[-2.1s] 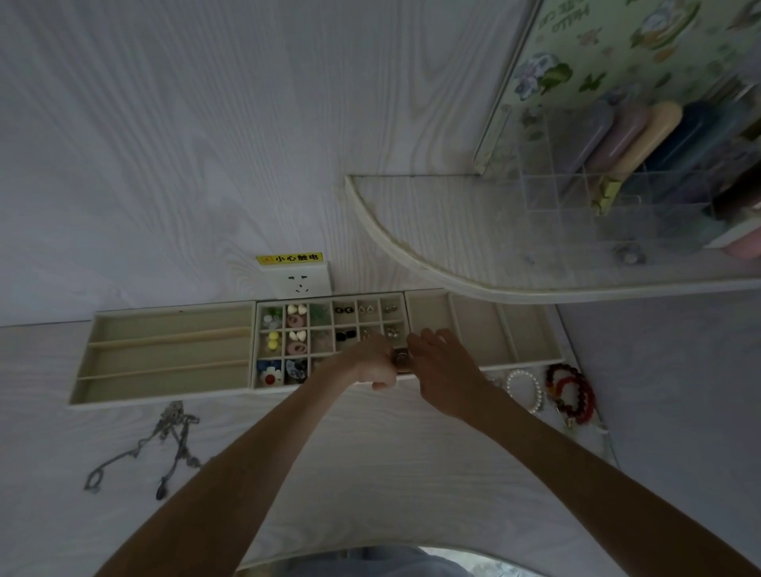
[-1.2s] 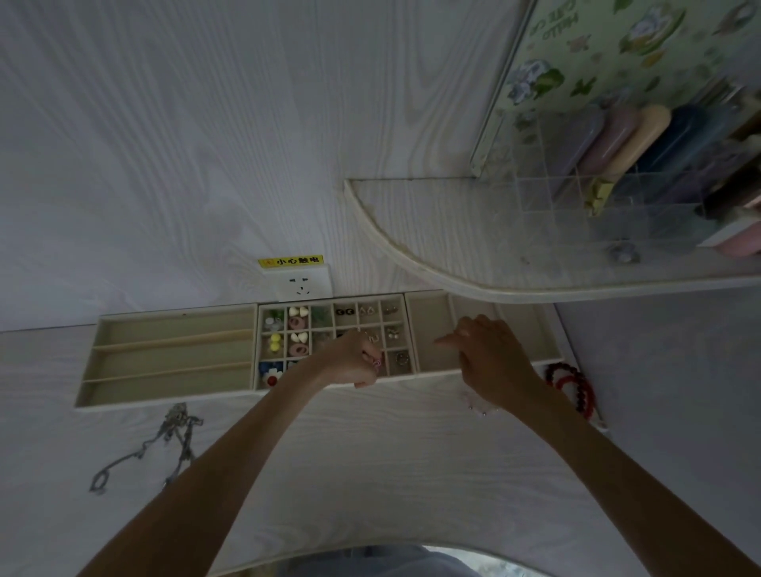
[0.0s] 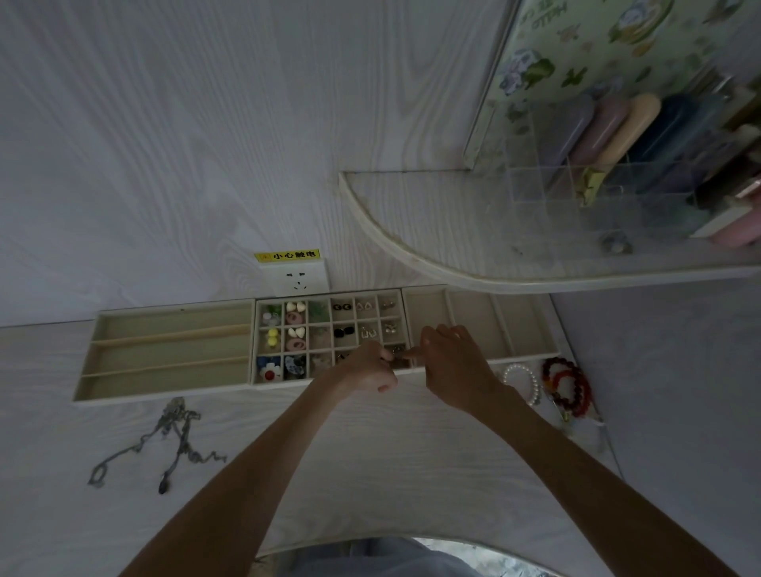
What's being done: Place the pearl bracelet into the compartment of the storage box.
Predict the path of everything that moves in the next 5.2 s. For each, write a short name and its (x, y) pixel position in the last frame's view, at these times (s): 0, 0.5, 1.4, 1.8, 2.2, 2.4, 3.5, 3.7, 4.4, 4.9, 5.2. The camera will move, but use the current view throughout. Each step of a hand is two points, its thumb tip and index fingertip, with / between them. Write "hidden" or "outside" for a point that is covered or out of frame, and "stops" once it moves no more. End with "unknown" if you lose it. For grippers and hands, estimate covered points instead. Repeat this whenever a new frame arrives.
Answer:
thin pink charm bracelet: (481, 395) (481, 395) (481, 395) (481, 395) (472, 406) (467, 380) (430, 319) (438, 317) (435, 317) stops
left hand: (381, 387)/(395, 381) (378, 387)/(389, 385) (457, 399)/(475, 386) (457, 409)/(484, 394) (465, 407)/(465, 391) (460, 368)/(457, 361) (410, 310)/(419, 308) (427, 335)/(430, 333) (424, 335)/(433, 327) (425, 322)/(439, 301) (407, 335)/(417, 322)
right hand: (431, 356)/(395, 341) (434, 353)/(400, 336) (532, 413)/(518, 394) (499, 452)/(493, 417) (485, 402)/(481, 402) (489, 373)/(486, 376) (449, 325)/(448, 310) (458, 325)/(445, 323) (447, 334)/(439, 341) (450, 325)/(440, 313) (448, 322)/(436, 296)

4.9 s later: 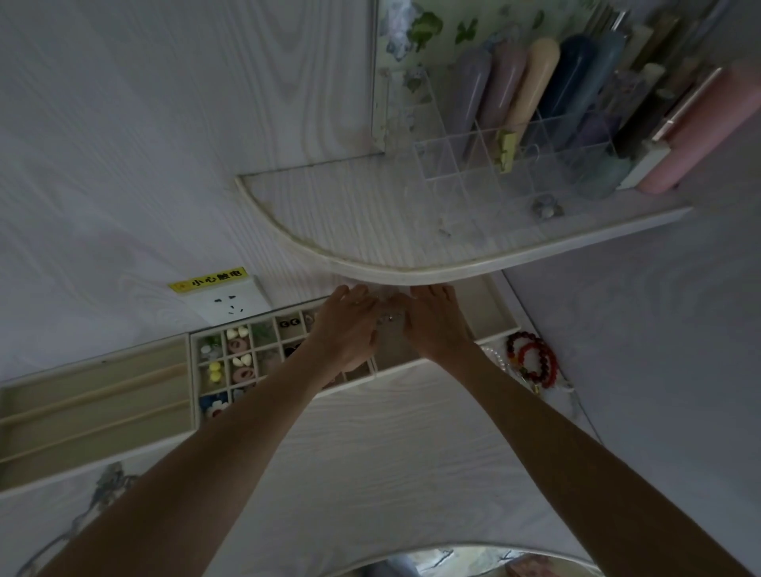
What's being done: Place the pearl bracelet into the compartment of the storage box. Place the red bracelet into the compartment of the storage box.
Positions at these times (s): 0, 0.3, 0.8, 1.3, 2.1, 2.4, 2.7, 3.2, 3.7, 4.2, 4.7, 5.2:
white pearl bracelet: (492, 360) (492, 360) (492, 360) (489, 370) (406, 350) (399, 354) (396, 349) stops
left hand: (378, 323)/(391, 297) (363, 340)/(373, 323) (350, 345)/(359, 322) (420, 402)/(438, 379) (395, 342)/(398, 337) (380, 343)/(383, 337) (379, 339)/(386, 338) (375, 365)/(381, 352) (373, 386)/(370, 382) (383, 363)/(389, 348) (384, 390)/(399, 383) (453, 418)/(470, 393)
right hand: (407, 320)/(395, 309) (404, 317)/(387, 292) (423, 331)/(403, 314) (480, 390)/(491, 385) (424, 338)/(420, 338) (413, 335)/(411, 340) (411, 341)/(417, 347) (423, 352)/(405, 336) (427, 367)/(400, 337) (441, 372)/(411, 356) (512, 340)/(501, 328) (513, 432)/(520, 425)

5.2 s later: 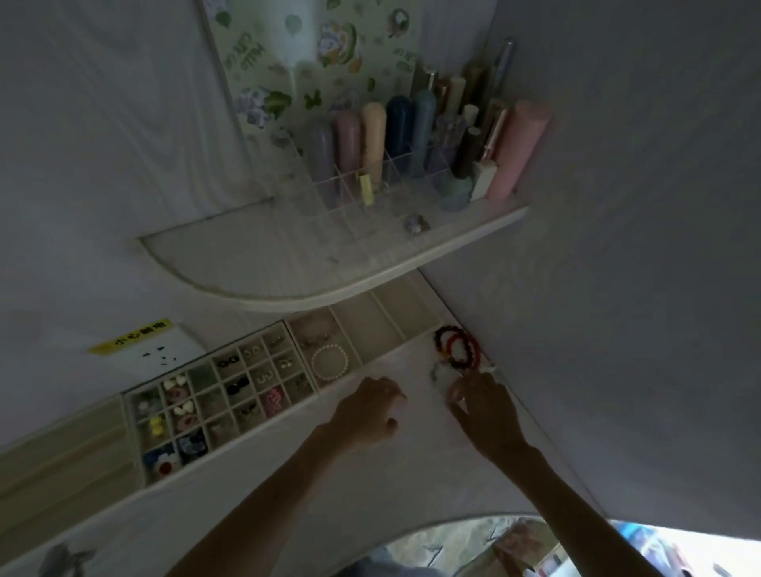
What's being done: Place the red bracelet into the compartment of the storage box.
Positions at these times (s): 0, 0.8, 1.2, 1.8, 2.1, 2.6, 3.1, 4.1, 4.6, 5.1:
thin silver bangle: (445, 379) (393, 370) (365, 320) (360, 309) (357, 315) (359, 313) (356, 313) (363, 311) (356, 310) (356, 310)
clear bead bracelet: (481, 385) (481, 385) (481, 385) (481, 385) (481, 385) (481, 385) (481, 385) (481, 385) (481, 385) (441, 396)
left hand: (394, 416)/(407, 390) (378, 373)/(377, 379) (346, 315)/(349, 321) (350, 314)/(349, 312) (342, 326)/(342, 308) (352, 325)/(361, 308) (344, 321)/(363, 300) (346, 324)/(363, 303) (410, 407)/(430, 384) (438, 414)/(435, 376)
right hand: (451, 417)/(455, 409) (403, 354)/(399, 356) (383, 319)/(376, 311) (370, 299)/(371, 296) (380, 306)/(376, 292) (388, 316)/(378, 315) (381, 323)/(365, 312) (405, 324)/(381, 308) (474, 413)/(489, 392) (446, 388)/(448, 387)

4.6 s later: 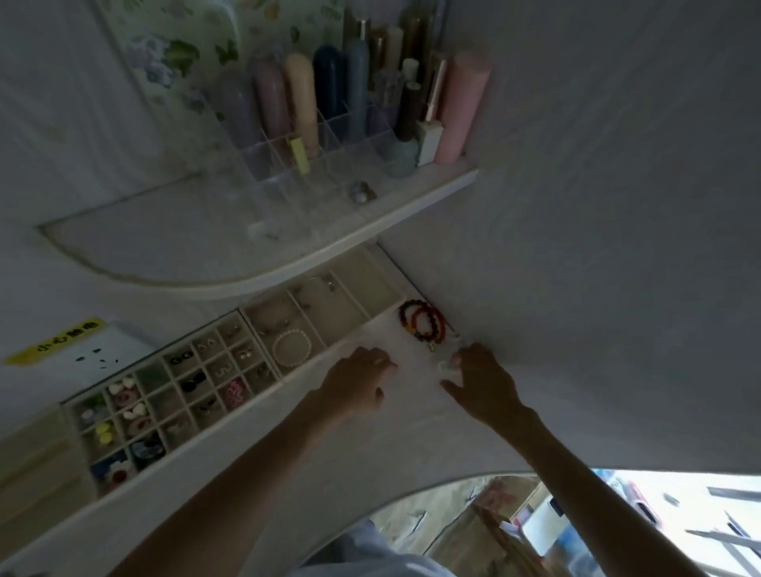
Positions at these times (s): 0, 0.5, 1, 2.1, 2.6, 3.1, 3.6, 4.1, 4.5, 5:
clear bead bracelet: (451, 363) (408, 370) (342, 315) (346, 319) (343, 318) (342, 321) stops
dark bead bracelet: (419, 319) (419, 319) (419, 319) (419, 319) (419, 319) (419, 319) (419, 319) (419, 319) (419, 319) (423, 334)
left hand: (379, 384)/(398, 360) (407, 389)/(402, 351) (326, 315)/(328, 322) (329, 342)/(327, 334) (331, 347)/(329, 334) (337, 337)/(337, 324) (320, 351)/(317, 359) (329, 343)/(339, 324) (374, 336)/(388, 326) (401, 361)/(406, 328)
right hand: (443, 383)/(457, 361) (412, 362)/(414, 361) (354, 300)/(351, 300) (380, 324)/(350, 315) (370, 321)/(348, 303) (382, 341)/(358, 327) (380, 335)/(355, 323) (379, 342)/(357, 329) (428, 342)/(429, 320) (420, 349)/(418, 334)

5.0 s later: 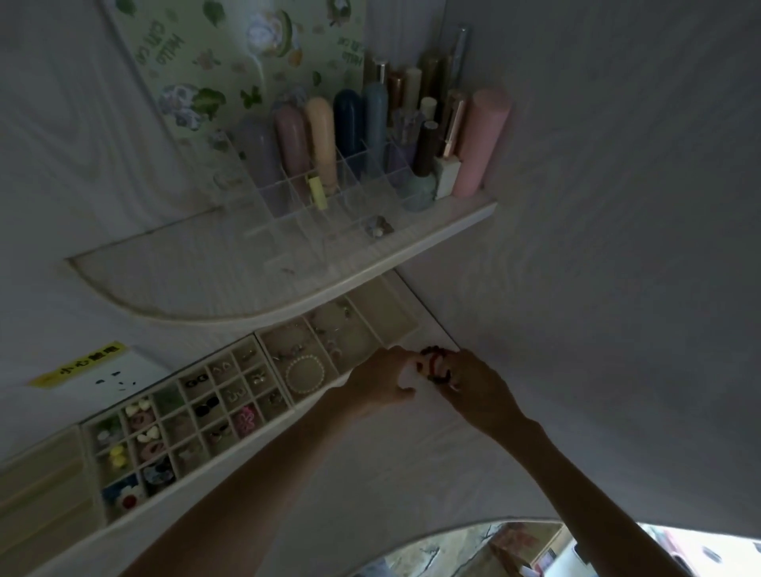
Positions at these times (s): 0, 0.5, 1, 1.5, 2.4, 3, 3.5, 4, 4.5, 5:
dark bead bracelet: (436, 365) (382, 322) (377, 299) stops
red bracelet with gold charm: (432, 358) (432, 358) (432, 358) (432, 358) (432, 358) (447, 367) (435, 381) (396, 322) stops
left hand: (413, 391)/(419, 356) (375, 325)/(372, 312) (376, 329)/(372, 302) (370, 313)/(373, 290) (369, 322)/(374, 296) (411, 374)/(431, 359) (409, 397)/(413, 363) (383, 316)/(381, 310) (376, 315)/(376, 306) (375, 337)/(379, 332)
right hand: (434, 379)/(432, 364) (400, 309)/(403, 307) (390, 274)/(396, 278) (402, 327)/(394, 312) (401, 318)/(385, 295) (436, 379)/(447, 362) (439, 380)/(434, 383) (419, 315)/(412, 316) (412, 312)/(406, 315) (429, 344)/(407, 327)

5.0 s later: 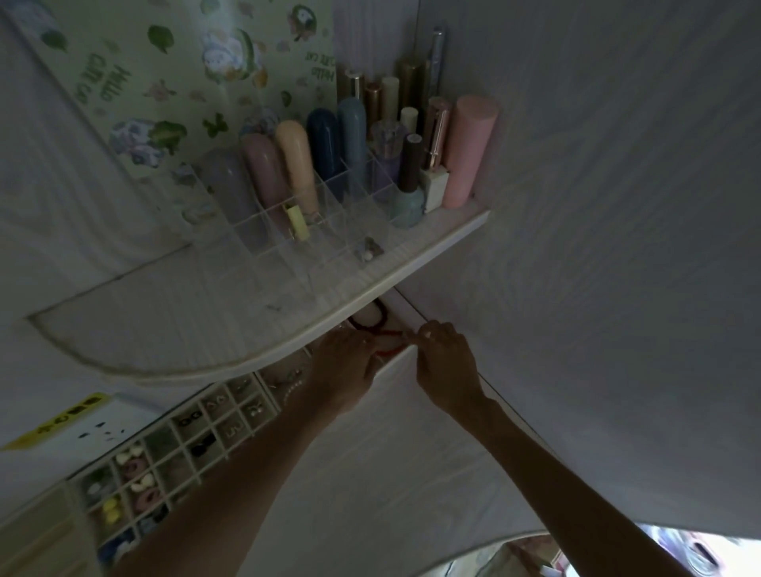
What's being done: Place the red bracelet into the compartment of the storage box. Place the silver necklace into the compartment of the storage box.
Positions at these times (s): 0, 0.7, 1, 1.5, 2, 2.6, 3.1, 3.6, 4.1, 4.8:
left hand: (374, 355)/(378, 349) (383, 366)/(381, 348) (386, 364)/(385, 346) (371, 346)/(375, 316) (377, 349)/(368, 328) (378, 357)/(372, 348) (380, 357)/(383, 332) (335, 381)/(343, 355) (113, 544)/(133, 510) outside
right hand: (430, 357)/(406, 341) (417, 378)/(399, 356) (404, 336)/(392, 313) (431, 355)/(408, 337) (420, 352)/(401, 329) (426, 351)/(403, 327) (427, 352)/(405, 329) (414, 343)/(402, 341) (205, 451)/(192, 458) outside

